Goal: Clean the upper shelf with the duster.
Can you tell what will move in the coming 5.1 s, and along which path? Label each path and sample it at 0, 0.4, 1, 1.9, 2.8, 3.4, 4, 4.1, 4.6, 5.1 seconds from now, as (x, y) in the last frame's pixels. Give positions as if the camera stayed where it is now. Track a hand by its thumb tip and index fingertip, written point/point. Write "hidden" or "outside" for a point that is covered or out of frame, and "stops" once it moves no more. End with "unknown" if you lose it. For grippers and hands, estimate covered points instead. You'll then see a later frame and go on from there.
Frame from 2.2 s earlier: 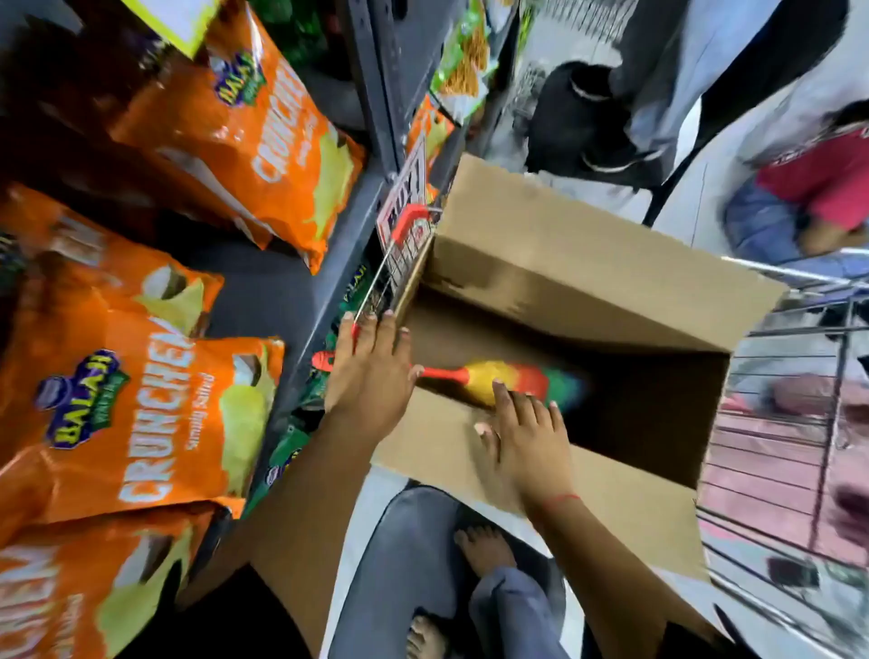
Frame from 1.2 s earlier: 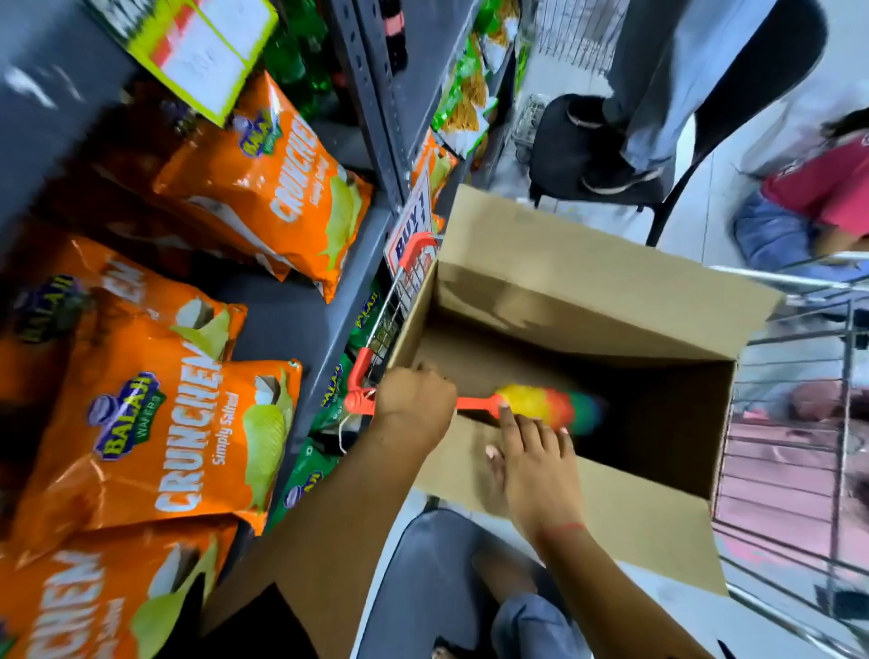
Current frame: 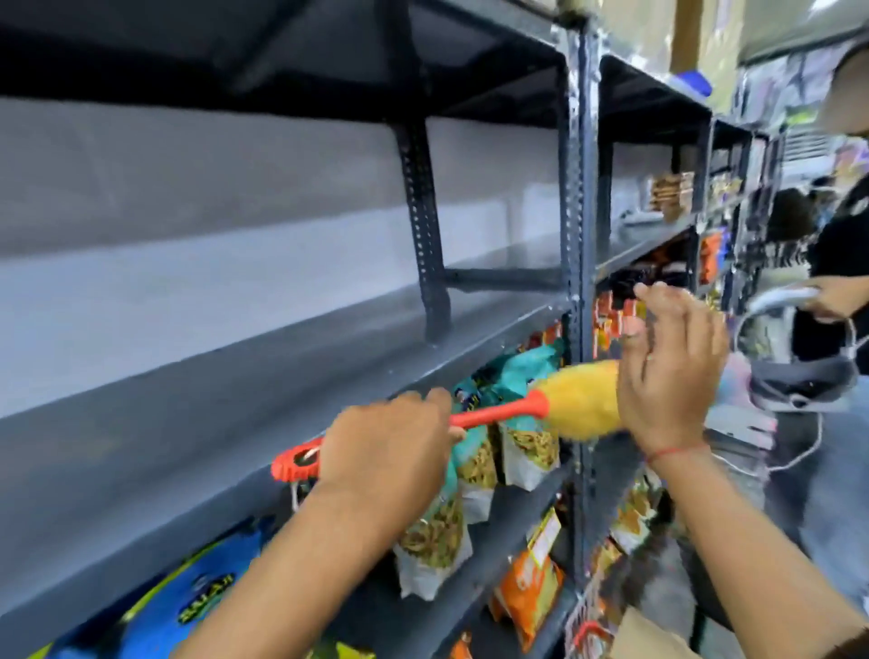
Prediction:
rainbow feather duster with red handle: (577, 401) (362, 313) (381, 334) (172, 442) outside outside outside outside hidden hidden
left hand: (463, 420)/(439, 409) (242, 405)/(211, 430) (248, 392)/(228, 388) outside unknown
right hand: (637, 309)/(638, 290) (555, 287)/(548, 290) (428, 319)/(451, 283) (426, 320)/(462, 285) (104, 425)/(183, 333) (29, 472)/(96, 355) outside outside outside outside

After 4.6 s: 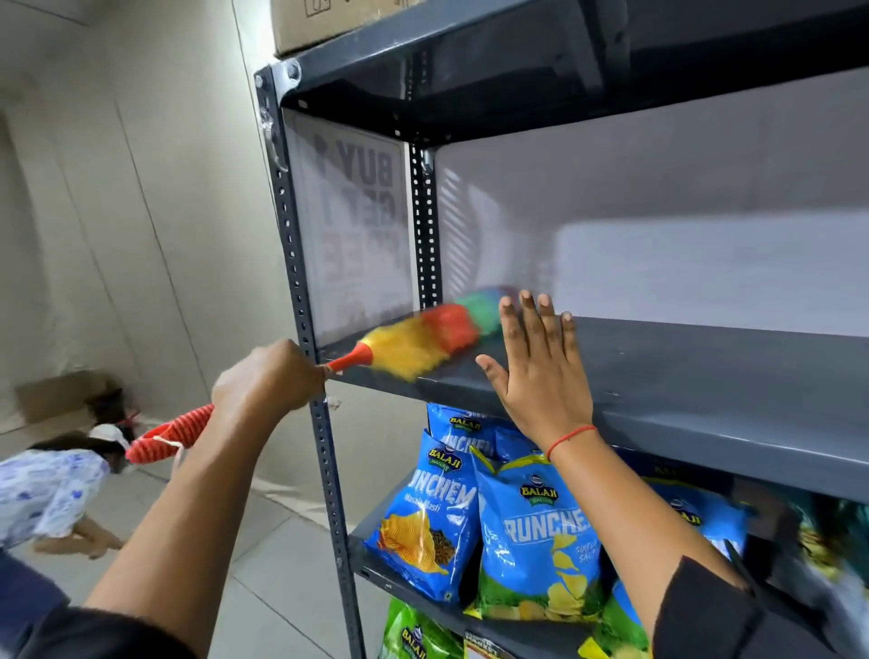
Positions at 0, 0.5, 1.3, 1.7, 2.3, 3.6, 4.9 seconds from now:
rainbow feather duster with red handle: (396, 347) (355, 334) (335, 339) (397, 341) (486, 335) (865, 367) outside
left hand: (327, 366)/(303, 394) (287, 357)/(252, 391) (270, 357)/(242, 387) (320, 347)/(296, 363) (408, 341)/(393, 347) (725, 342)/(686, 359) outside/(857, 377)
right hand: (480, 353)/(510, 300) (484, 352)/(514, 299) (484, 358)/(510, 306) (505, 360)/(537, 309) (616, 356)/(666, 304) outside outside

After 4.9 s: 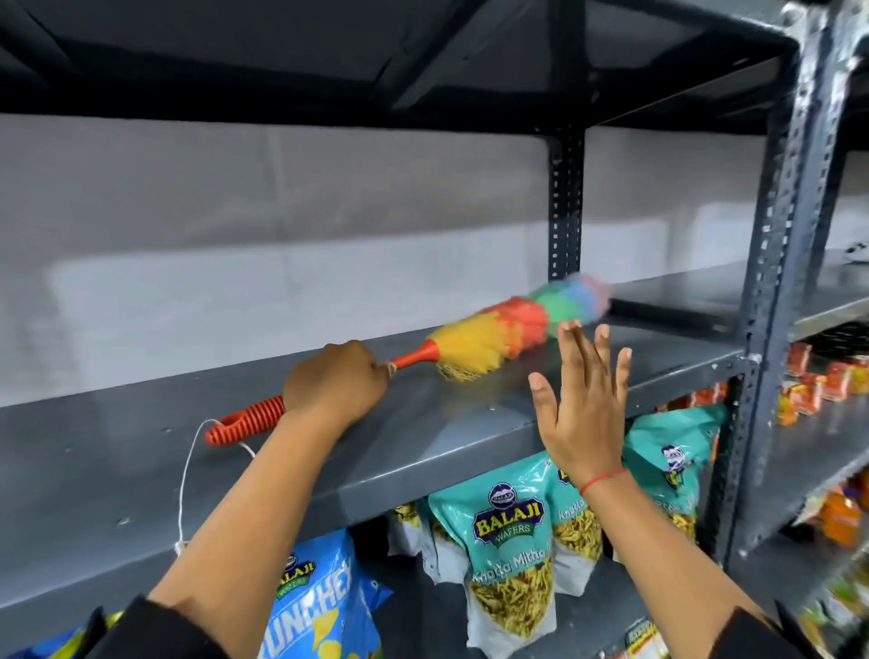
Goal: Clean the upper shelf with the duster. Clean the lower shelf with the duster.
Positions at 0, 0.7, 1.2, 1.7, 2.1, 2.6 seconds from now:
rainbow feather duster with red handle: (464, 345) (540, 560) outside outside outside outside
left hand: (388, 356)/(365, 388) (412, 501)/(392, 490) outside outside outside outside
right hand: (532, 364)/(564, 322) (685, 438)/(762, 405) outside outside outside outside

